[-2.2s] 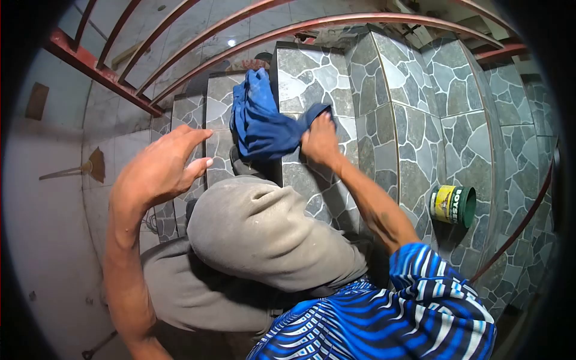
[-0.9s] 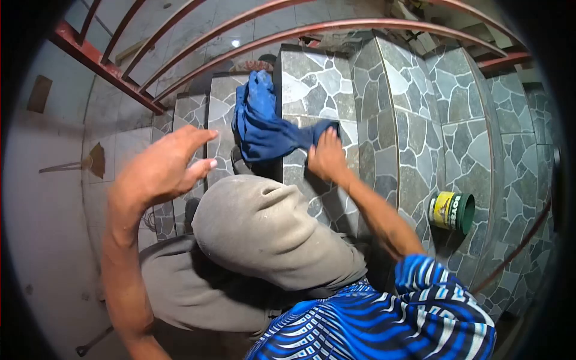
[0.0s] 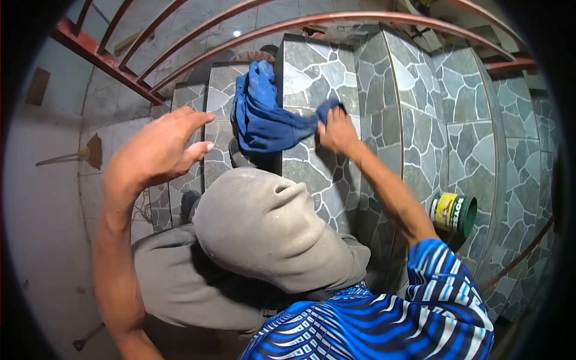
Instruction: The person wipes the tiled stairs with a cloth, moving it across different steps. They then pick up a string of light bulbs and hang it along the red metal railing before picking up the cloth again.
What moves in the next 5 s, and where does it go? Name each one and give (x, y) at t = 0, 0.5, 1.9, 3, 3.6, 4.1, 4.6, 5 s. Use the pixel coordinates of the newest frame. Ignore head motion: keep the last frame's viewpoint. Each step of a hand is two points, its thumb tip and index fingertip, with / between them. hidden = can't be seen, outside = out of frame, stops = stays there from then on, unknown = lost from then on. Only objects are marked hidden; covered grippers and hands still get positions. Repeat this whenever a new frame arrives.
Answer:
blue cloth: (268, 123) (267, 123) (265, 120) (261, 122) (266, 125) (260, 142) (248, 128) (259, 120)
left hand: (206, 147)/(210, 116) (216, 155)/(219, 125) (210, 149)/(212, 122) (221, 148)/(221, 127) (248, 141)/(246, 130) (240, 148)/(234, 141) (183, 164)/(181, 114) (183, 157)/(185, 109)
right hand: (318, 128)/(330, 114) (312, 132)/(326, 117) (309, 122)/(322, 111) (302, 124)/(313, 105) (297, 122)/(312, 106) (307, 113)/(321, 96) (320, 103)/(332, 87) (319, 71)/(331, 60)

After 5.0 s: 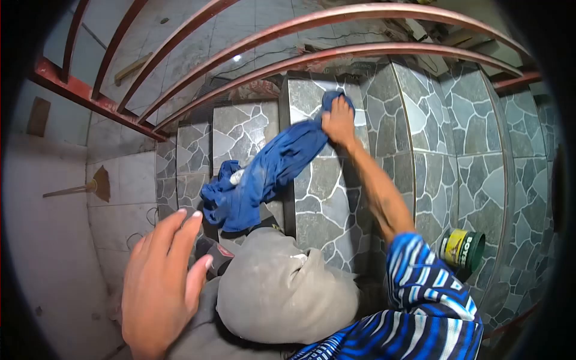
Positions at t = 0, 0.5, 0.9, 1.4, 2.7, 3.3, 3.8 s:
blue cloth: (268, 168) (261, 157) (258, 157) (258, 163) (249, 173) (251, 177) (249, 177)
left hand: (204, 266)/(197, 222) (220, 283)/(225, 230) (216, 276)/(214, 226) (213, 291)/(203, 240) (219, 287)/(216, 237) unknown
right hand: (327, 111)/(338, 97) (315, 106)/(320, 92) (302, 90)/(308, 86) (312, 84)/(320, 87) (291, 152)/(297, 125) (290, 162)/(298, 135) (285, 139)/(291, 113)

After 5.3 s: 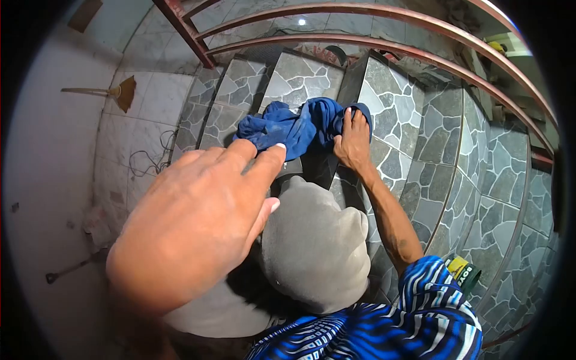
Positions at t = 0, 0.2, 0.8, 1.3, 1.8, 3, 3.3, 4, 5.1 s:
left hand: (258, 208)/(276, 154) (263, 207)/(281, 153) (262, 208)/(284, 151) (255, 215)/(281, 155) (267, 206)/(291, 150) (269, 203)/(290, 152) (256, 203)/(273, 151) (257, 188)/(261, 144) (279, 184)/(276, 142)
right hand: (338, 132)/(352, 106) (346, 95)/(363, 79) (338, 112)/(359, 93) (343, 100)/(366, 86) (350, 92)/(364, 78) (354, 81)/(366, 64) (353, 95)/(367, 78) (363, 140)/(384, 133) (354, 130)/(380, 127)

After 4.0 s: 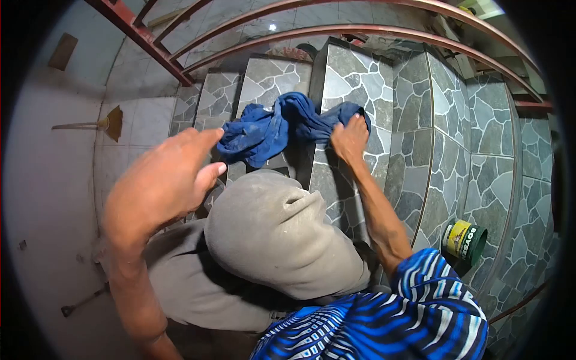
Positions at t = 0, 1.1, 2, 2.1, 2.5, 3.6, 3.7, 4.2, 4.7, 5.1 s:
blue cloth: (279, 126) (279, 125) (294, 121) (296, 123) (315, 121) (259, 126) (261, 128) (265, 131) (267, 126) (267, 125)
left hand: (217, 166)/(218, 131) (236, 160)/(232, 128) (272, 143)/(267, 115) (269, 150)/(269, 131) (316, 109)/(310, 102) (222, 120)/(232, 92) (220, 122)/(231, 94) (221, 127)/(229, 99) (227, 119)/(234, 91) (230, 120)/(237, 94)
right hand: (336, 122)/(355, 112) (325, 114)/(349, 106) (344, 137)/(367, 134) (350, 133)/(373, 128) (365, 142)/(381, 133) (322, 137)/(337, 116) (327, 147)/(341, 127) (335, 125)/(348, 108) (338, 127)/(349, 109) (337, 121)/(347, 104)

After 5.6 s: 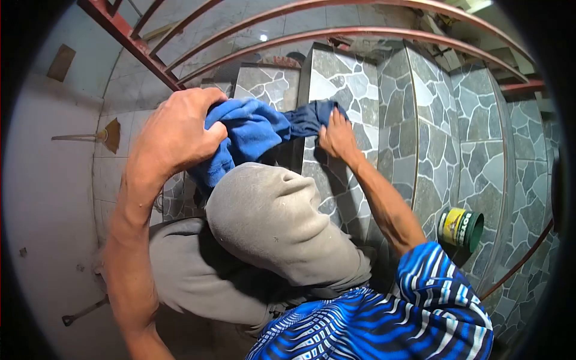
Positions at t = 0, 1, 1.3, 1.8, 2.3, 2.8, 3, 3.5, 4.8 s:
blue cloth: (252, 129) (257, 128) (256, 127) (256, 139) (257, 131) (255, 131) (255, 132) (256, 133) (241, 122)
left hand: (213, 124)/(219, 101) (221, 117)/(228, 94) (227, 114)/(235, 93) (206, 139)/(217, 111) (210, 123)/(221, 95) (215, 126)/(225, 98) (212, 124)/(221, 96) (216, 125)/(227, 96) (200, 98)/(209, 69)
right hand: (322, 125)/(333, 109) (319, 124)/(334, 113) (303, 131)/(311, 112) (327, 128)/(343, 119) (327, 130)/(337, 116) (319, 131)/(328, 119) (325, 127)/(334, 118) (322, 132)/(329, 120) (312, 149)/(322, 133)

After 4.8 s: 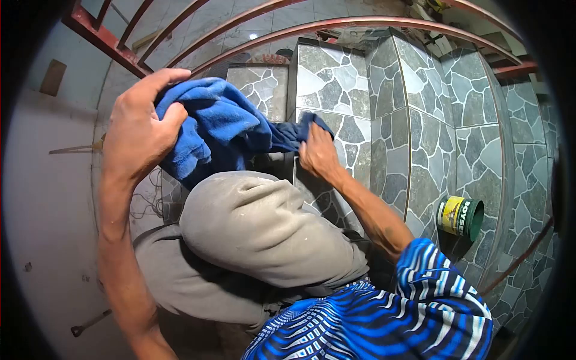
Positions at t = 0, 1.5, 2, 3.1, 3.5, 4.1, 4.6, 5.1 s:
blue cloth: (225, 124) (257, 124) (269, 120) (273, 119) (258, 130) (255, 129) (247, 134) (245, 147)
left hand: (177, 107)/(184, 77) (183, 127)/(188, 101) (181, 128)/(184, 109) (189, 138)/(194, 112) (187, 140)/(193, 114) (190, 143)/(197, 115) (193, 135)/(204, 106) (185, 151)/(199, 118)
right hand: (303, 146)/(311, 128) (322, 127)/(312, 111) (326, 120)/(314, 108) (331, 121)/(319, 108) (320, 145)/(321, 133) (295, 124)/(306, 116) (290, 145)/(298, 128) (295, 163)/(311, 148)

